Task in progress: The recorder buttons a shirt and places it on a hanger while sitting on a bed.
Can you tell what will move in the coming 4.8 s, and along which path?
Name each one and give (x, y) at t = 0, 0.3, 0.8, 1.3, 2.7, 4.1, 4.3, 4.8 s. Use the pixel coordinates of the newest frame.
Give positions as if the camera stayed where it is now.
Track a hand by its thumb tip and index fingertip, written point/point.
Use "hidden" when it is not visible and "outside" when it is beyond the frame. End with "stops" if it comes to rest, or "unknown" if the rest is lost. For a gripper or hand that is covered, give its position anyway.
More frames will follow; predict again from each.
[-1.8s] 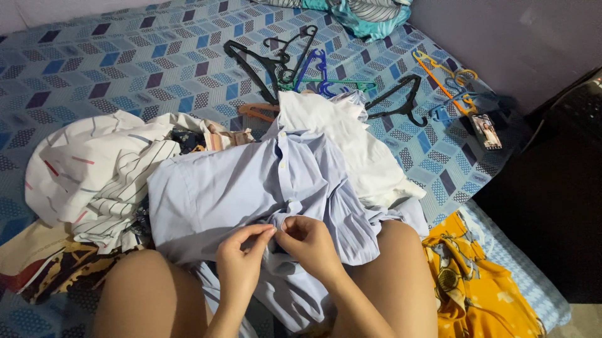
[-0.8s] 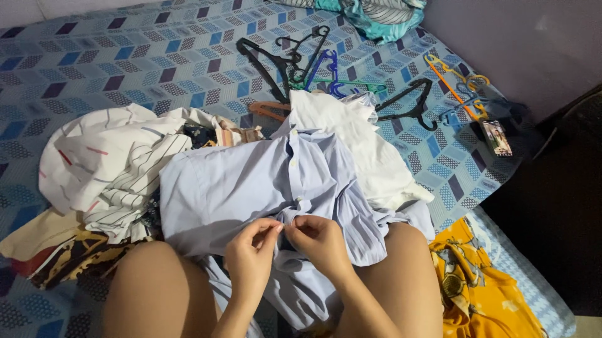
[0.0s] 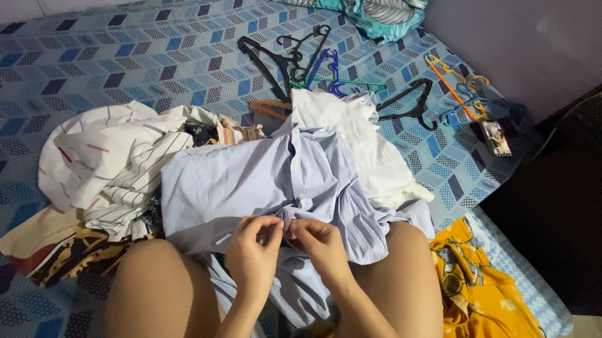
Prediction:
left hand: (280, 224)/(276, 224) (279, 223)/(276, 220) (277, 224)/(277, 220) (280, 220)/(276, 224) (286, 221)/(286, 215) (273, 231)/(258, 208) (266, 206)/(263, 173) (274, 232)/(285, 203)
right hand: (297, 226)/(289, 227) (293, 226)/(289, 226) (291, 224)/(289, 224) (289, 229)/(285, 229) (302, 221)/(303, 221) (344, 199)/(335, 193) (356, 194)/(350, 191) (295, 221)/(308, 224)

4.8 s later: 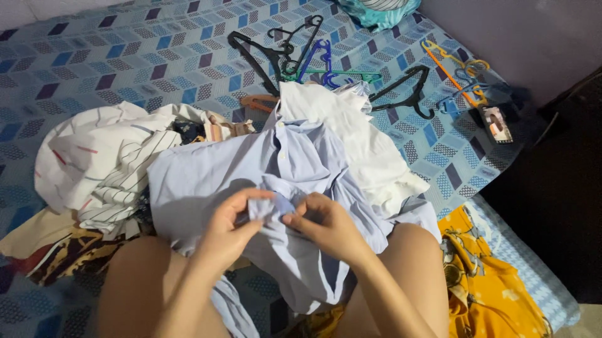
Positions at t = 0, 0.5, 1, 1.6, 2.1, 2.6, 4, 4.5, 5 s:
left hand: (266, 232)/(278, 203) (248, 231)/(226, 197) (266, 227)/(262, 223) (279, 248)/(278, 247) (301, 256)/(302, 257) (302, 254)/(303, 255) (290, 240)/(292, 246) (294, 234)/(289, 244) (295, 242)/(293, 227)
right hand: (288, 221)/(300, 224) (284, 207)/(285, 216) (281, 235)/(274, 228) (299, 245)/(300, 245) (313, 258)/(314, 254) (315, 262)/(313, 258) (298, 252)/(298, 249) (300, 246)/(302, 239) (310, 233)/(311, 233)

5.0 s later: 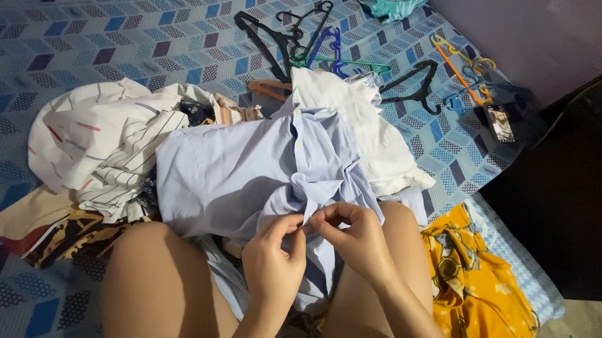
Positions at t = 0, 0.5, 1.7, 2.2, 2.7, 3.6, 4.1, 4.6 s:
left hand: (300, 231)/(299, 216) (299, 230)/(299, 225) (298, 203)/(292, 193) (294, 240)/(286, 237) (275, 227)/(257, 225) (285, 224)/(282, 220) (288, 226)/(285, 222) (292, 226)/(287, 222)
right hand: (316, 222)/(316, 223) (318, 233)/(319, 228) (328, 204)/(330, 203) (314, 210)/(320, 210) (317, 216)/(321, 209) (294, 230)/(293, 229) (291, 232)/(292, 233) (299, 226)/(300, 227)

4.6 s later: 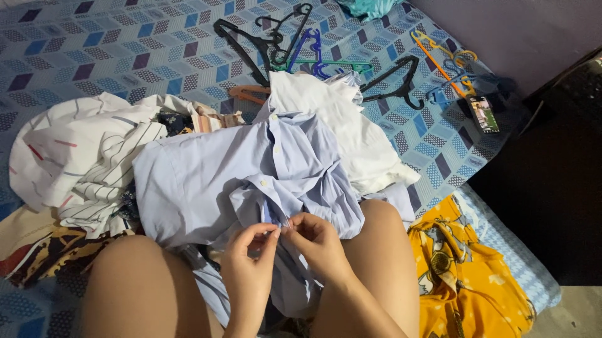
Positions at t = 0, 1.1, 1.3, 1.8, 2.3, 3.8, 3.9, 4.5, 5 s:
left hand: (277, 232)/(272, 228) (282, 231)/(278, 227) (284, 227)/(282, 224) (283, 226)/(282, 223) (280, 223)/(277, 220) (286, 218)/(281, 223) (287, 215)/(283, 224) (289, 218)/(282, 226) (287, 225)/(281, 217)
right hand: (286, 231)/(287, 232) (293, 236)/(293, 234) (297, 231)/(294, 229) (295, 234)/(292, 229) (296, 229)/(291, 223) (293, 220)/(295, 219) (292, 223)/(294, 220) (300, 224)/(296, 227) (297, 215)/(297, 218)

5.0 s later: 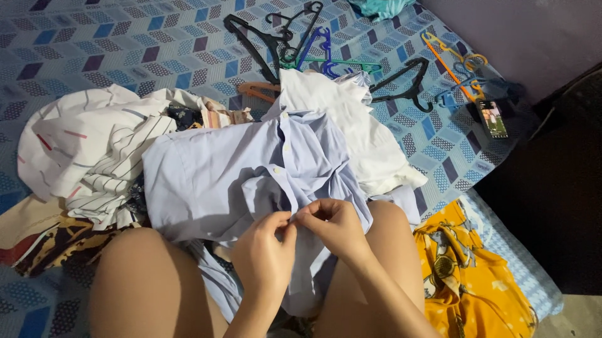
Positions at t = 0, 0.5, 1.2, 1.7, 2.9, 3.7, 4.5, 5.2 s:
light blue button-up shirt on a blue hanger: (262, 182) (263, 184) (262, 185) (259, 189) (258, 208) (263, 186) outside outside
left hand: (291, 224)/(285, 215) (278, 223)/(280, 217) (286, 208)/(285, 211) (283, 185)/(284, 187) (230, 178)/(224, 166) (184, 135)/(182, 111) outside unknown
right hand: (301, 214)/(301, 217) (298, 222)/(301, 223) (300, 211)/(301, 211) (287, 237)/(310, 194) (325, 170)/(321, 164) (312, 116)/(311, 89) (288, 77)/outside (242, 155)/(255, 135)

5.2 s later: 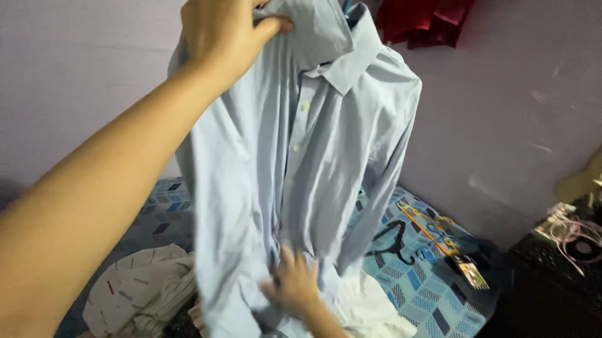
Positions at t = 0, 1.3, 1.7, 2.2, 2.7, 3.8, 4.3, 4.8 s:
light blue button-up shirt on a blue hanger: (287, 169) (287, 167) (290, 165) (330, 156) (376, 191) (469, 332) stops
plain white garment: (367, 302) (367, 302) (367, 302) (367, 302) (367, 302) (323, 291) (327, 271) (236, 317)
left hand: (288, 25)/(269, 7) (265, 58)/(253, 42) (246, 55)/(241, 42) (305, 56)/(283, 47) (333, 102)/(307, 100) (343, 328)/(356, 317) (287, 239)/(284, 235) (217, 281)/(180, 253)
right hand: (265, 286)/(274, 270) (344, 227)/(359, 218) (371, 235)/(368, 238) (301, 256)/(329, 212) (322, 271)/(322, 265) outside outside/(386, 313) (302, 324)/(303, 318)

